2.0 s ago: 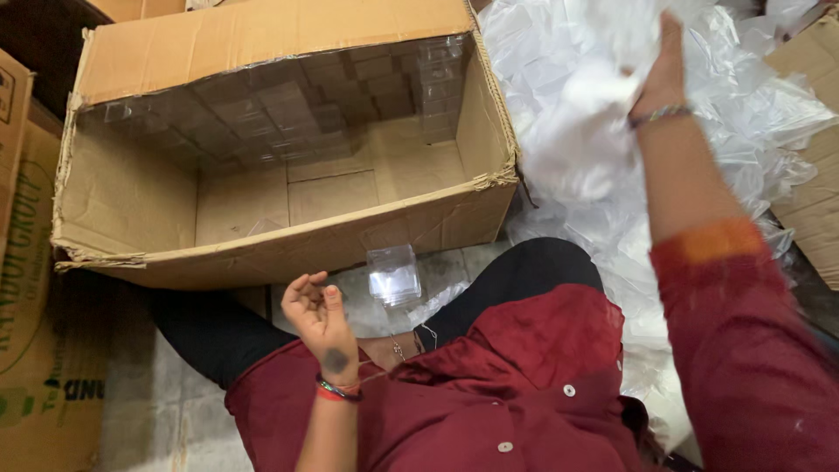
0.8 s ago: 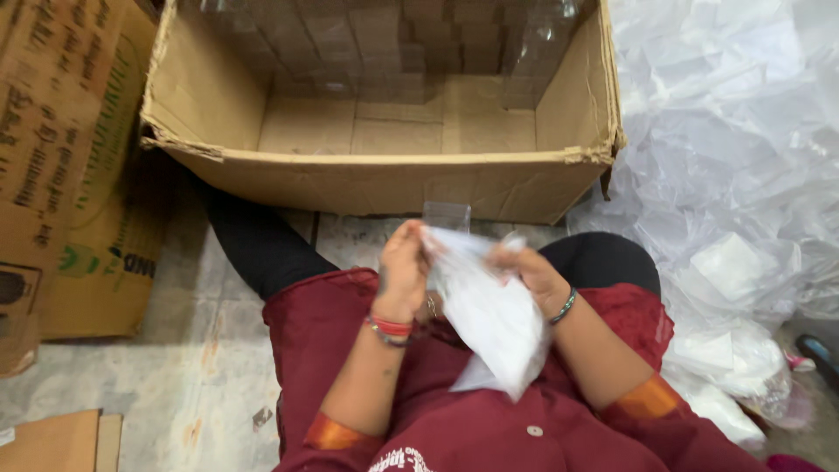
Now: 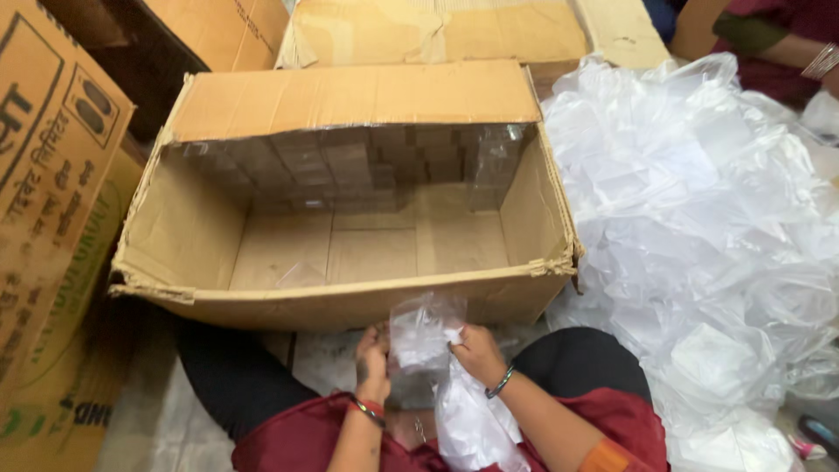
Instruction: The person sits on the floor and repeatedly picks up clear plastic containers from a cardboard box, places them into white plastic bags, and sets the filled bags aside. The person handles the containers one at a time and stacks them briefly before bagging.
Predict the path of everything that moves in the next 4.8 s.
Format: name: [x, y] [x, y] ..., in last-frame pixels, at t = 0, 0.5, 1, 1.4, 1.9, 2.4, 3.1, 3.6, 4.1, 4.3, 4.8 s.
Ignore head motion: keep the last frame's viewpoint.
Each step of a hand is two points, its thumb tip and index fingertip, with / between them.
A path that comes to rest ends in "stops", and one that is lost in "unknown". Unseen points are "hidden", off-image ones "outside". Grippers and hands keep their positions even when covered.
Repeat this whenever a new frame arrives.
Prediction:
bunch of white plastic bags: [475, 420] [488, 434] [673, 292] [553, 392] [487, 420] [483, 420] [464, 422] [464, 424] [479, 449] [480, 430] [475, 429]
clear plastic container: [422, 334] [411, 376] hidden hidden hidden hidden hidden hidden hidden hidden hidden
left hand: [390, 334]/[393, 315] [367, 333]/[375, 332] [410, 357]/[375, 331] [433, 371]/[416, 333] [435, 367]/[432, 347] [437, 356]/[442, 354] [425, 360]/[425, 361] [405, 344]/[417, 353] [397, 365]/[397, 355] [402, 343]/[397, 332] [394, 338]/[395, 321]
right hand: [443, 340]/[446, 335] [435, 350]/[446, 376] [708, 172]/[683, 176] [507, 298]/[504, 281] [447, 364]/[437, 339] [443, 370]/[433, 352] [430, 352]/[430, 352] [450, 329]/[433, 356] [439, 362]/[435, 362] [455, 345]/[461, 324] [440, 330]/[435, 313]

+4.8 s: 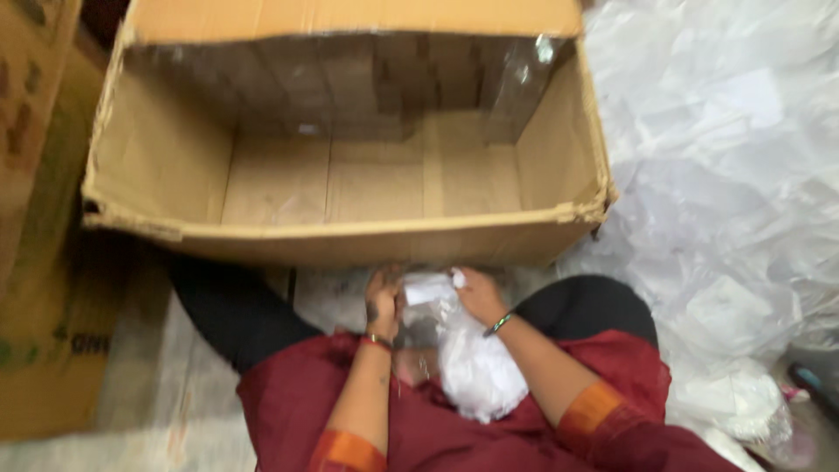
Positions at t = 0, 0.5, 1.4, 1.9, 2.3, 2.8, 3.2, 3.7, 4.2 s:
bunch of white plastic bags: [478, 367] [482, 368] [540, 331] [477, 373] [465, 365] [461, 350] [459, 353] [468, 366] [648, 349]
clear plastic container: [427, 288] [430, 309] hidden hidden hidden hidden hidden hidden hidden
clear plastic container: hidden hidden hidden [426, 282] [426, 282] [426, 282] [424, 297] [410, 315] hidden
left hand: [399, 278]/[400, 261] [389, 267]/[394, 262] [414, 292]/[418, 276] [441, 306]/[438, 300] [415, 286]/[421, 288] [402, 278]/[397, 268] [403, 279]/[408, 269] [381, 273]/[379, 264] [403, 295]/[374, 271]
right hand: [447, 271]/[442, 254] [445, 276]/[457, 293] [527, 233]/[527, 224] [442, 269]/[435, 278] [440, 271]/[433, 289] [440, 274]/[445, 258] [439, 287]/[428, 260] [432, 284]/[428, 295] [737, 224]/[693, 226]

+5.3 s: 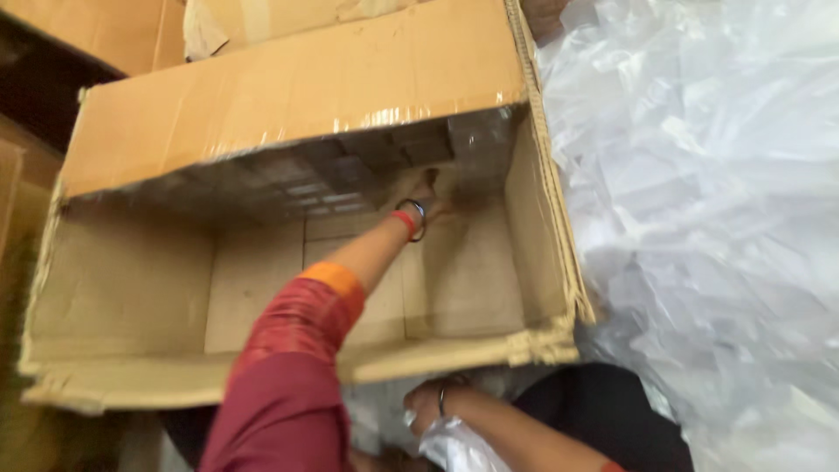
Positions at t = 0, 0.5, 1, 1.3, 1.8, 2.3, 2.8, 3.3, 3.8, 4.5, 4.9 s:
bunch of white plastic bags: [461, 448] hidden hidden hidden [488, 460] outside outside outside outside outside outside
tall stack of clear plastic containers: [480, 151] [483, 162] [482, 178] [465, 228] [379, 179] [354, 318] [419, 423] [409, 433] [396, 449] outside outside
left hand: [460, 189]/[444, 168] [473, 158]/[484, 159] [459, 189]/[478, 187] [454, 243]/[470, 235] [403, 301]/[405, 241] [334, 466]/[311, 345] [437, 439]/[401, 369] [375, 397]/[344, 364] [426, 433]/[393, 379] outside outside
right hand: [421, 443]/[418, 424] [425, 457]/[420, 443] unknown

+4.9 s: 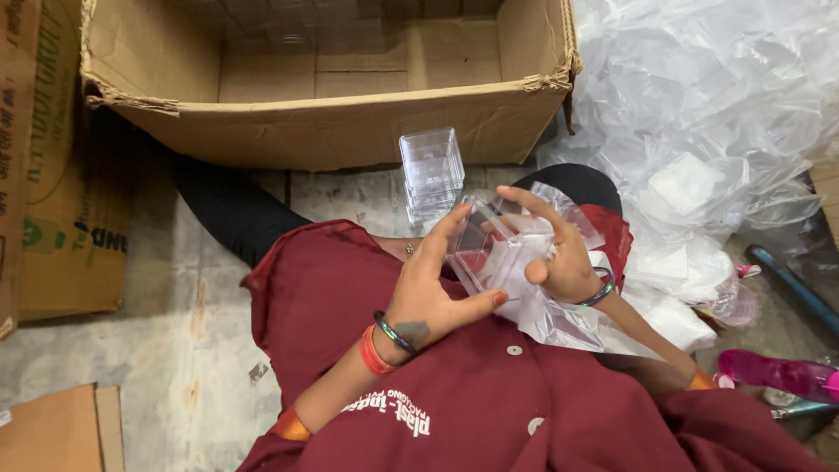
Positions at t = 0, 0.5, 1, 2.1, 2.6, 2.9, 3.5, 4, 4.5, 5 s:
bunch of white plastic bags: [551, 295] [559, 302] [558, 304] [550, 303] [546, 303] [527, 290] [526, 272] [508, 283] [500, 281] [493, 188]
clear plastic container: [496, 246] [498, 248] [495, 248] [499, 244] [495, 244] [487, 232] [432, 138] stops
left hand: [502, 302]/[464, 207] [498, 301]/[460, 209] [500, 304]/[464, 210] [499, 297]/[482, 208] [507, 295]/[477, 208] [489, 268]/[471, 193] [485, 194]/[477, 133] [472, 229]/[465, 219] [448, 205]/[455, 214] [398, 128]/[391, 115]
right hand: [541, 280]/[507, 193] [528, 290]/[508, 198] [520, 289]/[501, 203] [537, 278]/[513, 189] [524, 283]/[506, 195] [513, 266]/[505, 184] [508, 197]/[501, 196] [505, 198]/[490, 201] [512, 209]/[501, 219] [469, 115]/[475, 98]

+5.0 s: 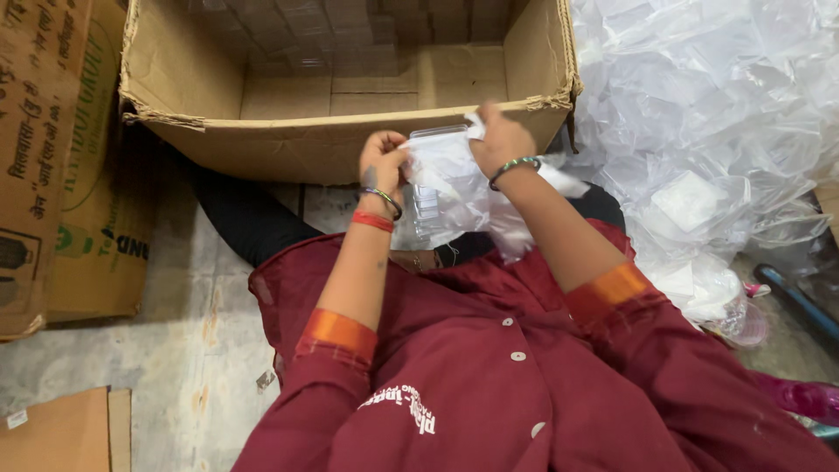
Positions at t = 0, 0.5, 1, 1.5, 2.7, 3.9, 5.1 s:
bunch of white plastic bags: [498, 203] [465, 236] [472, 292] [719, 121] [483, 281] [497, 229] [609, 215]
clear plastic container: [439, 155] [443, 172] [443, 240] hidden hidden hidden hidden
left hand: [407, 145]/[401, 133] [402, 156]/[401, 137] [404, 192]/[405, 190] [367, 239]/[353, 223] [463, 241]/[459, 238] [416, 152]/[409, 147] [433, 176]/[416, 157]
right hand: [475, 133]/[481, 118] [465, 150]/[462, 133] [471, 235]/[465, 252] outside/[788, 46] [485, 236]/[485, 237] [472, 160]/[480, 138] [645, 101]/[619, 104]

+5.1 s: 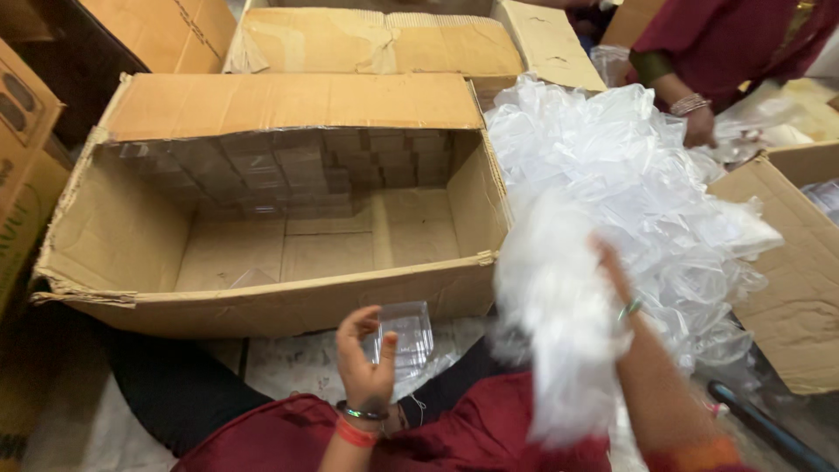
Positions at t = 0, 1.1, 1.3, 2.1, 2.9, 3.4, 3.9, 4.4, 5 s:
bunch of white plastic bags: [570, 354] [434, 384] [419, 407] [482, 389] [466, 418] [537, 387] [573, 320] outside [605, 443]
left hand: [394, 335]/[375, 314] [420, 385]/[408, 343] [425, 371]/[417, 343] [400, 319]/[398, 311] [375, 331]/[374, 324] [364, 336]/[349, 321] [359, 333]/[332, 318] [470, 371]/[442, 332] [554, 302]/[528, 280]
right hand: [579, 248]/[557, 249] [468, 322]/[467, 314] [443, 348]/[442, 338] [460, 321]/[461, 307] [433, 325]/[429, 332] [506, 287]/[490, 295] [556, 238]/[567, 233] [604, 418]/[642, 409] [575, 336]/[593, 328]

